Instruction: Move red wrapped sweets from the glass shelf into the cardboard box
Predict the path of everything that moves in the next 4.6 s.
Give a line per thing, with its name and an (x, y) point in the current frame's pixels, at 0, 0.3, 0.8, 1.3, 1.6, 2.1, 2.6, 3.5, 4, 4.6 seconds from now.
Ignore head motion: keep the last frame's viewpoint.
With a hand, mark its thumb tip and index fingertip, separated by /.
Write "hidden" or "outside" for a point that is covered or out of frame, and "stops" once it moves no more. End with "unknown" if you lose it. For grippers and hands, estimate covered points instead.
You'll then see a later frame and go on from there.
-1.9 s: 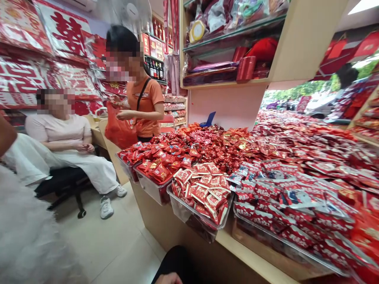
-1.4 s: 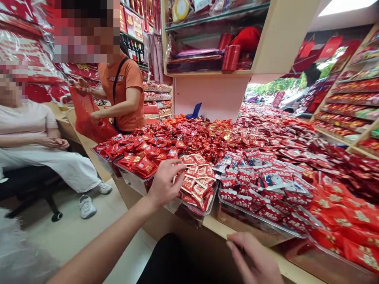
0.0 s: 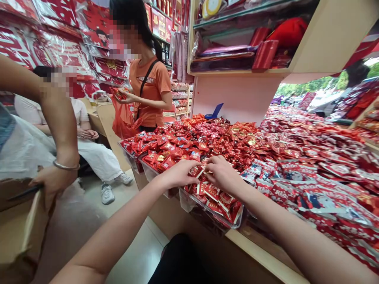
red and cream sweet packet: hidden (205, 166) (217, 157) (216, 161) (219, 160) (220, 161) (223, 161) (220, 160) hidden hidden
left hand: (200, 182)/(205, 168) (201, 177)/(198, 165) (203, 164)/(195, 166) (197, 170)/(193, 170) (198, 175)/(199, 163) (194, 164)/(199, 164) (193, 168)/(202, 172) (196, 173)/(203, 162) (198, 175)/(203, 160) (205, 184)/(210, 170)
right hand: (205, 173)/(207, 175) (207, 166)/(207, 168) (225, 150)/(227, 154) (223, 154)/(226, 158) (226, 153)/(228, 156) (228, 155)/(230, 158) (230, 154)/(232, 157) (226, 160)/(223, 157) (207, 162)/(209, 166) (230, 188)/(229, 186)

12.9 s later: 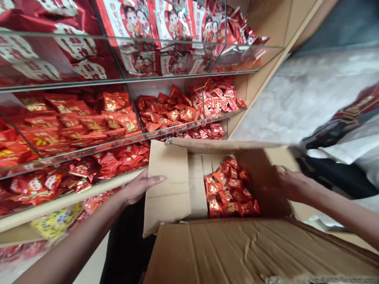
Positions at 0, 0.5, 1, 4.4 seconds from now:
open cardboard box: (222, 201) (206, 189) (209, 195) (179, 196)
left hand: (165, 177)/(168, 170) (165, 179)/(161, 172) (199, 205)/(186, 199) (97, 244)/(104, 224)

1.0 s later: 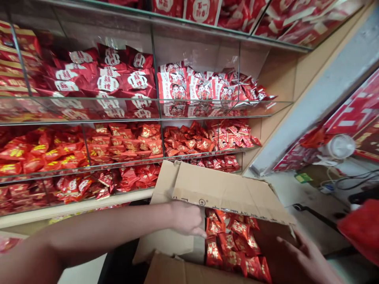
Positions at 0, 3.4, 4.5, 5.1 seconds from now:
open cardboard box: (219, 233) (190, 220) (149, 187) (152, 179)
left hand: (207, 240)/(193, 230) (110, 251)/(118, 233) (96, 232)/(105, 224) (88, 224)/(84, 204)
right hand: (280, 238)/(277, 226) (259, 207)/(278, 179) (195, 146)/(192, 142) (174, 141)/(170, 133)

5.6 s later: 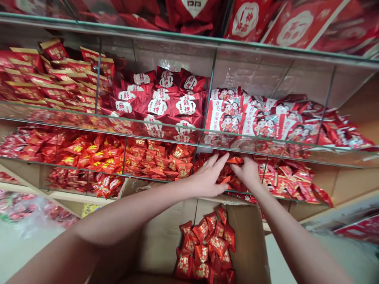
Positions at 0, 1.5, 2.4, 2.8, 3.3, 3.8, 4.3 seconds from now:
handful of red wrapped sweets: (230, 169) (206, 245) stops
left hand: (226, 184)/(229, 152) (211, 161)/(212, 160) (215, 176)/(215, 178) (215, 175)/(213, 170) (226, 177)/(211, 166) (225, 181)/(216, 169) (226, 177)/(215, 169)
right hand: (233, 162)/(233, 155) (231, 205)/(225, 198) (201, 156)/(202, 154) (200, 160)/(205, 161) (217, 163)/(213, 165) (196, 165)/(197, 162) (203, 153)/(207, 151)

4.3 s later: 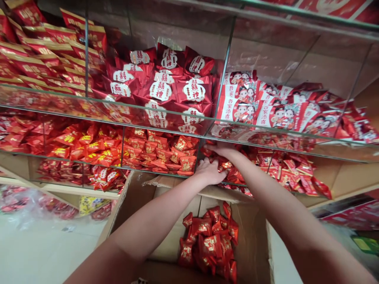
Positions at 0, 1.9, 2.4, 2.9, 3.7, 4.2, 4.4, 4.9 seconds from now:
right hand: (205, 146)/(209, 144) (218, 144)/(215, 145) unknown

